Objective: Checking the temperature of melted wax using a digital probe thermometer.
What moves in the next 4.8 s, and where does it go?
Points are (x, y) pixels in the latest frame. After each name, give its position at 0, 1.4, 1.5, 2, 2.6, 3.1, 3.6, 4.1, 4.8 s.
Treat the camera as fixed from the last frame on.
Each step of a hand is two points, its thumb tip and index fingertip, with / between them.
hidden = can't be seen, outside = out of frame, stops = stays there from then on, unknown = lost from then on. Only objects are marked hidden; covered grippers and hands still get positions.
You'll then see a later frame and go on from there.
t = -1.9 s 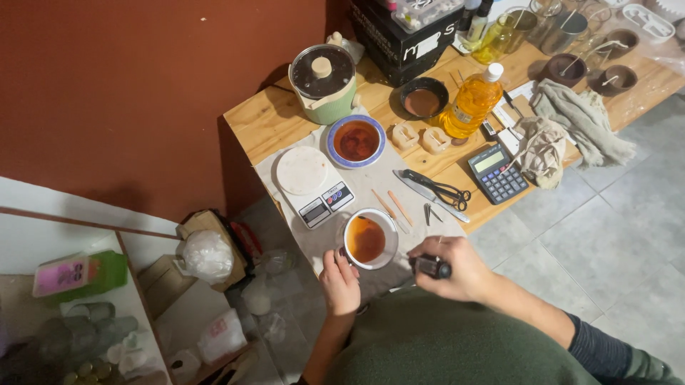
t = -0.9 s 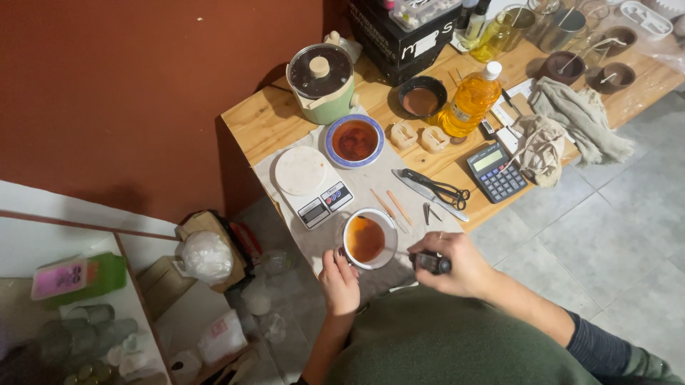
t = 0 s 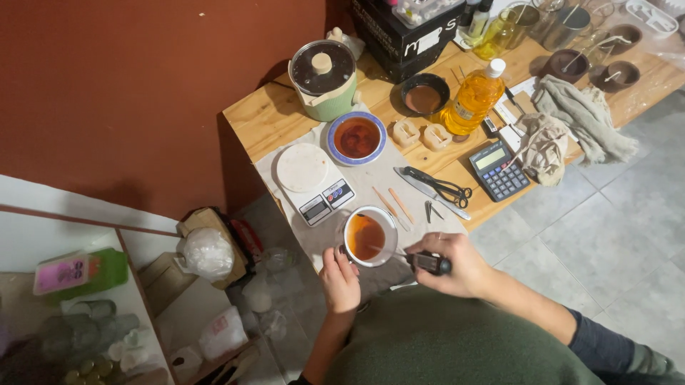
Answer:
black digital probe thermometer: (425, 261) (430, 255) (425, 251) (426, 249) (436, 242) (443, 237) (437, 239) stops
right hand: (421, 272)/(410, 253) (426, 263)/(417, 248) (420, 260)/(417, 247) (421, 259)/(413, 240) (431, 252)/(420, 236) (440, 250)/(425, 234) (438, 250)/(419, 233) stops

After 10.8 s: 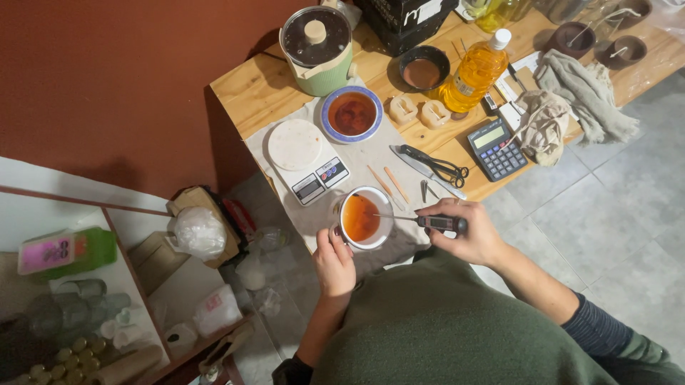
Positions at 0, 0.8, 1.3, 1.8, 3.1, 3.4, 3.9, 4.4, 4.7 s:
black digital probe thermometer: (437, 222) (437, 224) (439, 225) (438, 225) (435, 227) (435, 230) (432, 227) (409, 222) (387, 234)
right hand: (434, 233)/(419, 214) (437, 234)/(421, 216) (440, 236)/(423, 217) (439, 235)/(423, 218) (434, 237)/(419, 219) (434, 240)/(420, 223) (431, 238)/(418, 220) (409, 231)/(402, 214) (387, 243)/(378, 225)

